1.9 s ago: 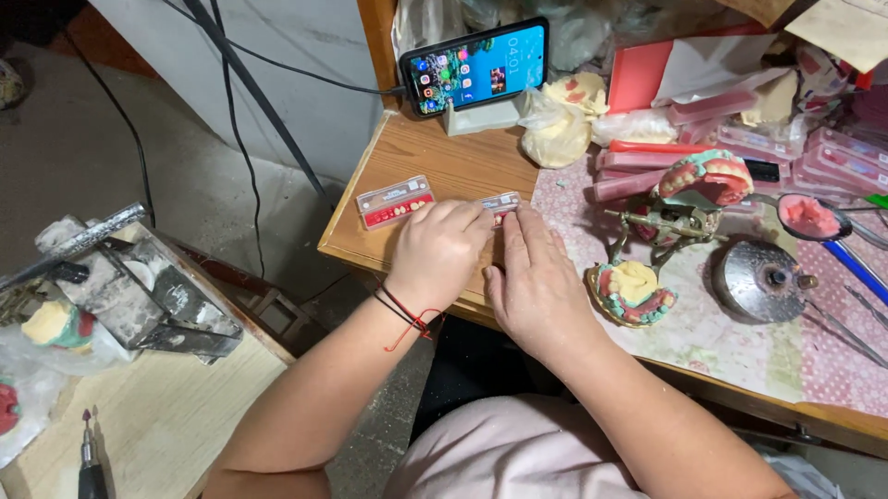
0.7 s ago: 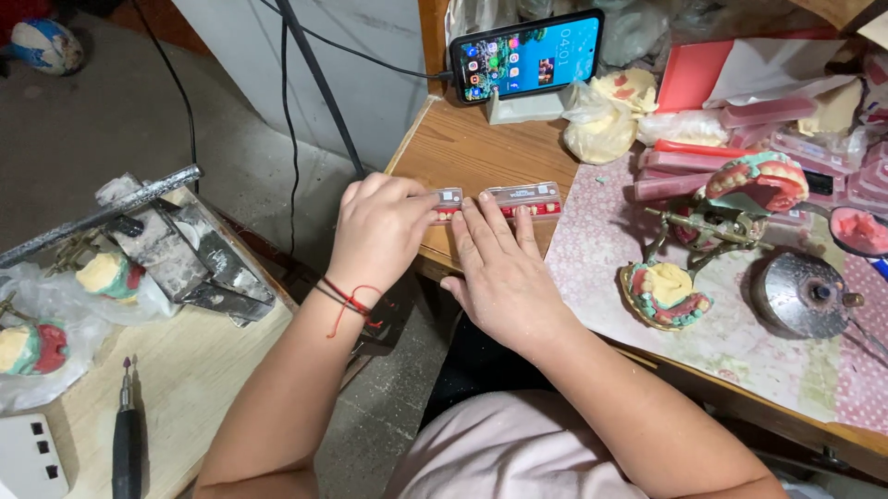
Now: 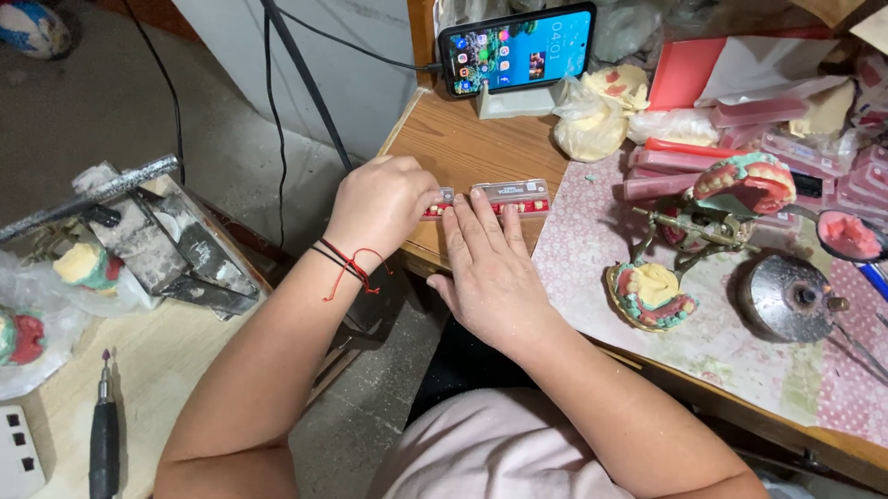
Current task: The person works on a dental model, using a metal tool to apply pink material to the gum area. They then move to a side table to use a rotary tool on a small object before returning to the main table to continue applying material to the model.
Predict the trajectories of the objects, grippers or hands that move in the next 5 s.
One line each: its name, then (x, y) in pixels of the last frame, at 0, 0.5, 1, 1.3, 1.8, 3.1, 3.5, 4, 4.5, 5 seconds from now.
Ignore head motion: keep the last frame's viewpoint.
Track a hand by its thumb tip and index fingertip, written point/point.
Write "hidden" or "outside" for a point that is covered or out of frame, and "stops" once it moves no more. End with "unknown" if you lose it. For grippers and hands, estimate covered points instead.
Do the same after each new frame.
clear case of denture teeth on red strip: (437, 204) (440, 202) (444, 191) (437, 174) stops
small denture tooth: hidden hidden (452, 203) hidden hidden hidden hidden hidden hidden (230, 473)
dark rotary handpiece with pink bit: (104, 430) (104, 430) (104, 430) (104, 430) (104, 430) (62, 447) (196, 464) (276, 382) (270, 413) (269, 448)
left hand: (433, 196)/(429, 198) (434, 222)/(438, 210) (451, 213)/(447, 201) (439, 242)/(432, 225) outside (120, 452)/(118, 447) outside (25, 478)/(35, 475) (144, 441)/(134, 433) (233, 472)/(225, 469)
right hand: (433, 285)/(449, 213) (436, 283)/(453, 212) (433, 282)/(464, 204) (455, 270)/(452, 230) (431, 476)/(414, 470) (210, 479)/(202, 467) (179, 425)/(177, 460) (258, 345)/(253, 375) (246, 417)/(231, 396) (242, 473)/(283, 445)

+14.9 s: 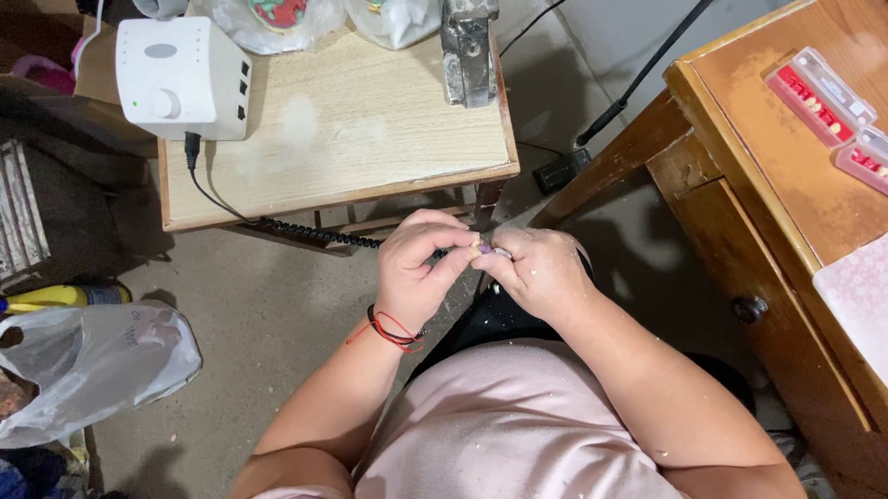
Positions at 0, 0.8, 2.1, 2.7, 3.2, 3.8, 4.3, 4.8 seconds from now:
dark rotary handpiece with pink bit: (504, 252) (506, 248) (507, 247) (506, 250) (508, 250) (505, 251) (511, 248) (530, 255)

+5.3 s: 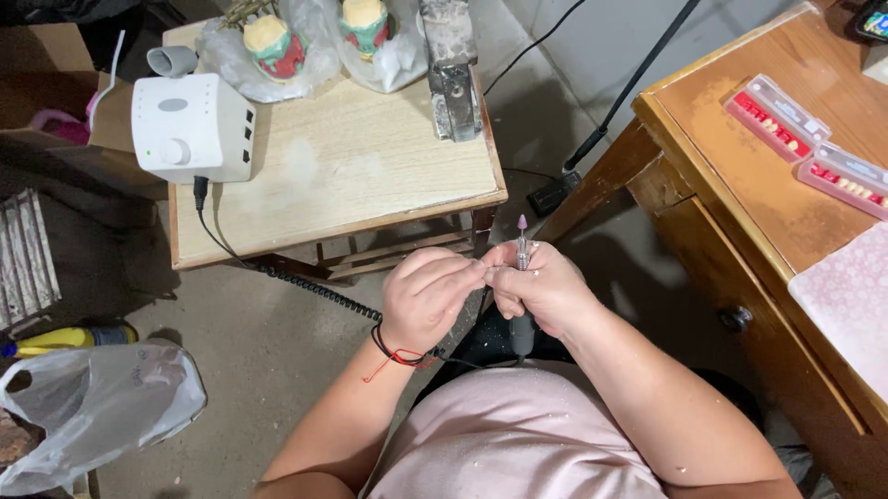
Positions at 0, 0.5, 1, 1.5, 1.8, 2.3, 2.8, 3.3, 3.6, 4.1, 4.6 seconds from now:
dark rotary handpiece with pink bit: (522, 288) (534, 288) (510, 263) (502, 254) (512, 250) (498, 245) (299, 161) (429, 212) (429, 212) hidden hidden
left hand: (476, 282)/(486, 270) (481, 273)/(482, 261) (427, 255)/(435, 257) (219, 198)/(248, 184) (240, 182)/(248, 185) (465, 296)/(469, 289) (321, 185)/(311, 186) (594, 186)/(589, 183) outside outside outside
right hand: (486, 280)/(483, 273) (488, 278)/(492, 277) (487, 268)/(490, 267) (479, 279)/(500, 252) (478, 271)/(497, 254) (495, 202)/(464, 163) (718, 379)/(715, 362) outside outside outside outside

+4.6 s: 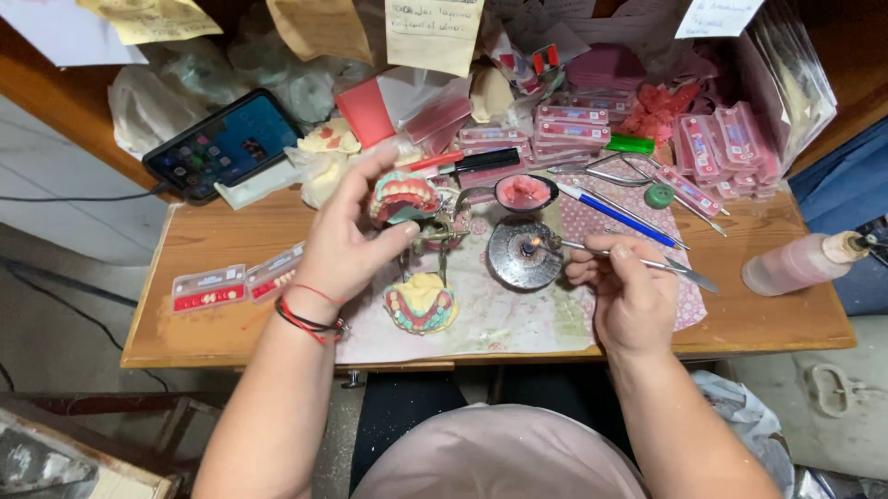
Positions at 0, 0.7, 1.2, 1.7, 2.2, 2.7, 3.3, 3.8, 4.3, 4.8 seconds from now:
metal wax spatula: (624, 256) (596, 253) (598, 252) (594, 253) stops
dental model on metal articulator: (416, 247) (412, 252) (427, 345) stops
left hand: (418, 228)/(393, 150) (398, 209)/(394, 182) (455, 277)/(459, 252) (464, 279)/(467, 268) (466, 283)/(465, 282) (464, 283)/(461, 283) stops
right hand: (616, 248)/(592, 241) (613, 251)/(587, 246) (616, 246)/(589, 243) (603, 257)/(590, 250) (605, 260)/(586, 250) (601, 264)/(590, 257) stops

